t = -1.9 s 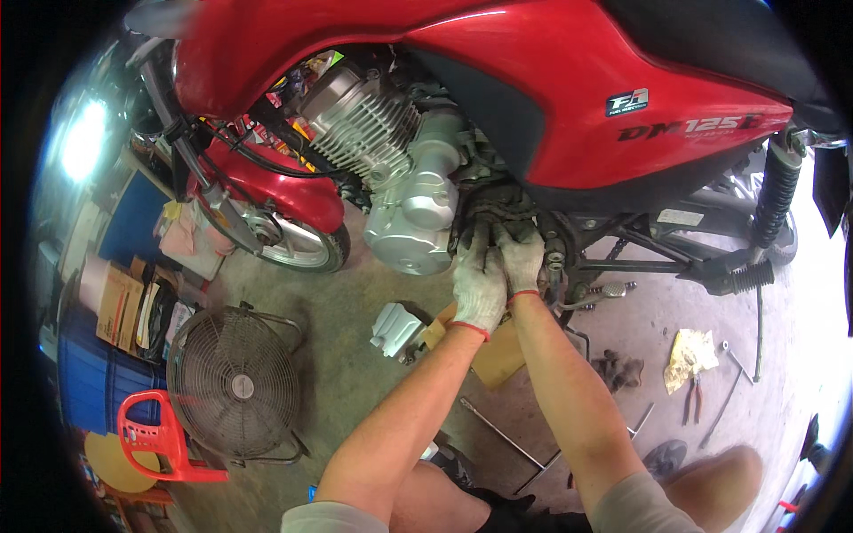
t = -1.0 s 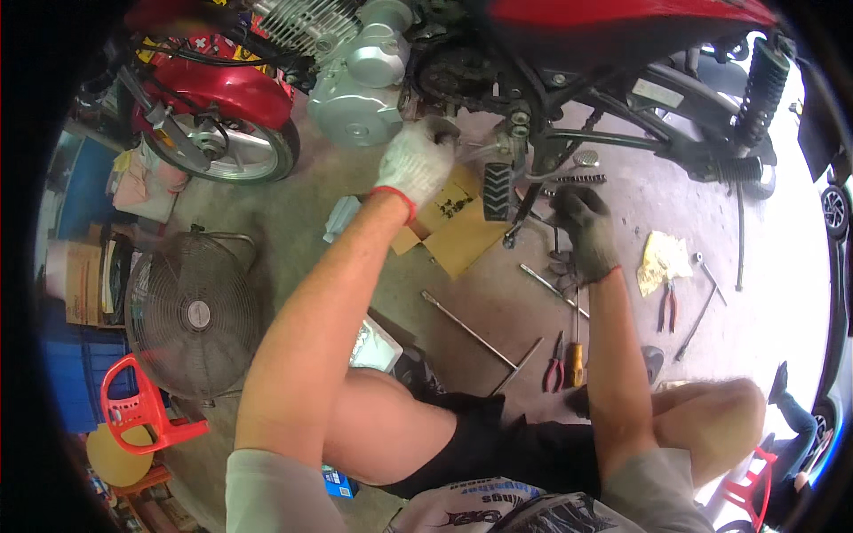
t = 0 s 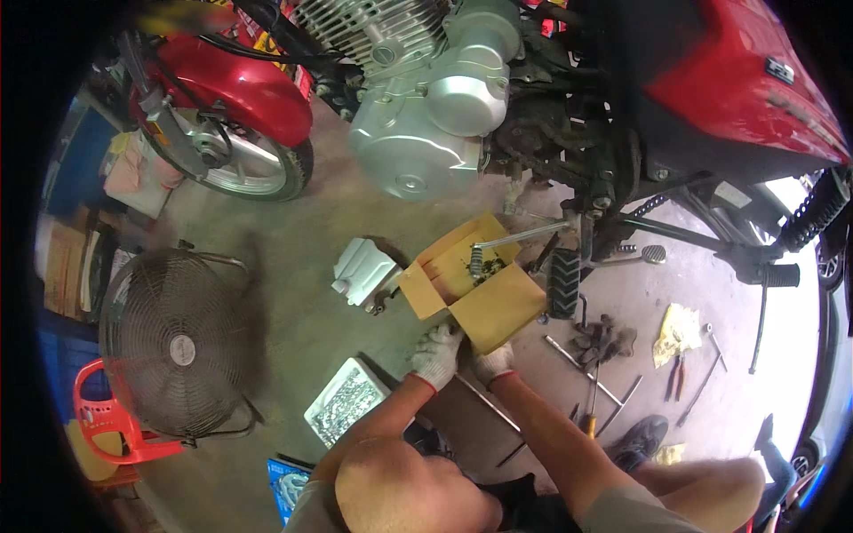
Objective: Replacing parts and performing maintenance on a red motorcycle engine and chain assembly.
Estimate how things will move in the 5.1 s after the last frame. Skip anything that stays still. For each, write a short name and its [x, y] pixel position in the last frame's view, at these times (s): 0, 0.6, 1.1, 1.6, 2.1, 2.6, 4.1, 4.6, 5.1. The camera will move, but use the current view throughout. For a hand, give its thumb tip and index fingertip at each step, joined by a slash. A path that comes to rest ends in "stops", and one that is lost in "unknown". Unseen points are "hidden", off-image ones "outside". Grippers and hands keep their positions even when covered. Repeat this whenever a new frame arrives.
left hand: [451, 351]/[458, 332] [430, 358]/[429, 353] [464, 262]/[458, 254] [445, 284]/[437, 278] [468, 289]/[457, 286] stops
right hand: [474, 340]/[473, 328] [483, 389]/[478, 381] [527, 188]/[531, 175] [516, 154]/[522, 150] [523, 149]/[522, 146] [525, 147]/[528, 147] [519, 147]/[515, 150] stops

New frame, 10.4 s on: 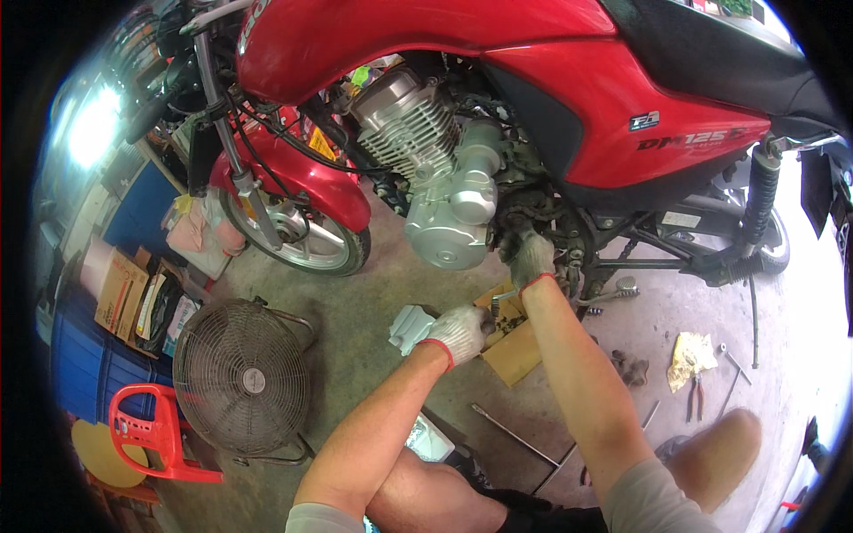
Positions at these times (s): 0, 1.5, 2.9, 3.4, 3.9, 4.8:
left hand: [489, 326]/[483, 325] [489, 326]/[485, 326] [474, 283]/[473, 299] [485, 302]/[483, 309] [483, 307]/[480, 313] [484, 312]/[482, 314]
right hand: [522, 220]/[514, 226] [524, 221]/[518, 224] [484, 300]/[484, 296] [506, 227]/[510, 224] [506, 224]/[513, 224] [508, 220]/[511, 221]

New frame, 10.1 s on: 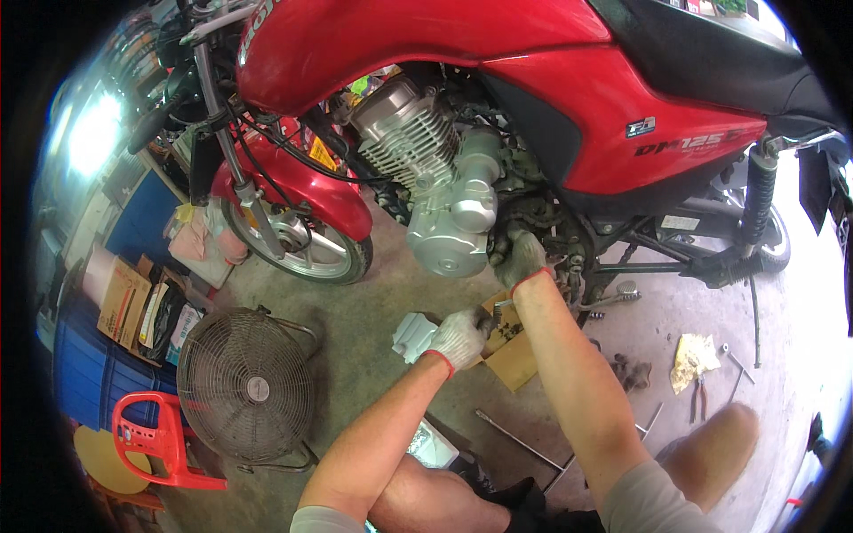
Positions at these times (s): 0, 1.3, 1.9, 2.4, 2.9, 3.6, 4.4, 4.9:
left hand: [489, 322]/[486, 323] [489, 323]/[487, 322] [489, 323]/[487, 323] [489, 323]/[486, 323] [488, 324]/[486, 324] [489, 323]/[485, 325] [473, 331]/[470, 334] [475, 358]/[465, 360]
right hand: [508, 231]/[509, 228] [508, 228]/[510, 228] [508, 231]/[509, 228] [506, 230]/[508, 228] [507, 229]/[509, 228] [509, 231]/[510, 229] [626, 355]/[619, 349] [627, 385]/[629, 382]

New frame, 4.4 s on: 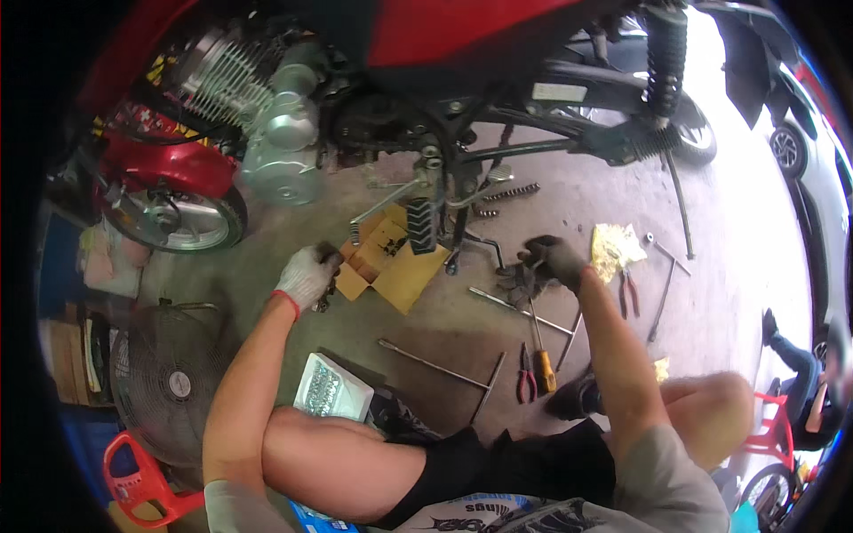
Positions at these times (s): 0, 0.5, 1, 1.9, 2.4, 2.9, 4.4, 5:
yellow stained rag: [616, 249] [616, 249] [610, 253] [484, 316] [494, 316] [504, 302] [534, 266] [536, 264]
dark T-handle socket wrench: [437, 366] [437, 366] [437, 366] [437, 366] [436, 365] [436, 358] [517, 364] [499, 343]
left hand: [337, 258]/[339, 262] [346, 288]/[339, 291] [455, 320]/[450, 315] [493, 337]/[497, 332] [452, 368]/[438, 367] [449, 368]/[433, 359] [514, 367]/[520, 357] [492, 350]/[489, 342]
right hand: [525, 253]/[518, 248] [540, 286]/[543, 282] [595, 272]/[601, 262] [482, 324]/[478, 312] [490, 318]/[490, 311] [500, 304]/[499, 301] [531, 262]/[522, 263] [524, 259]/[517, 260]

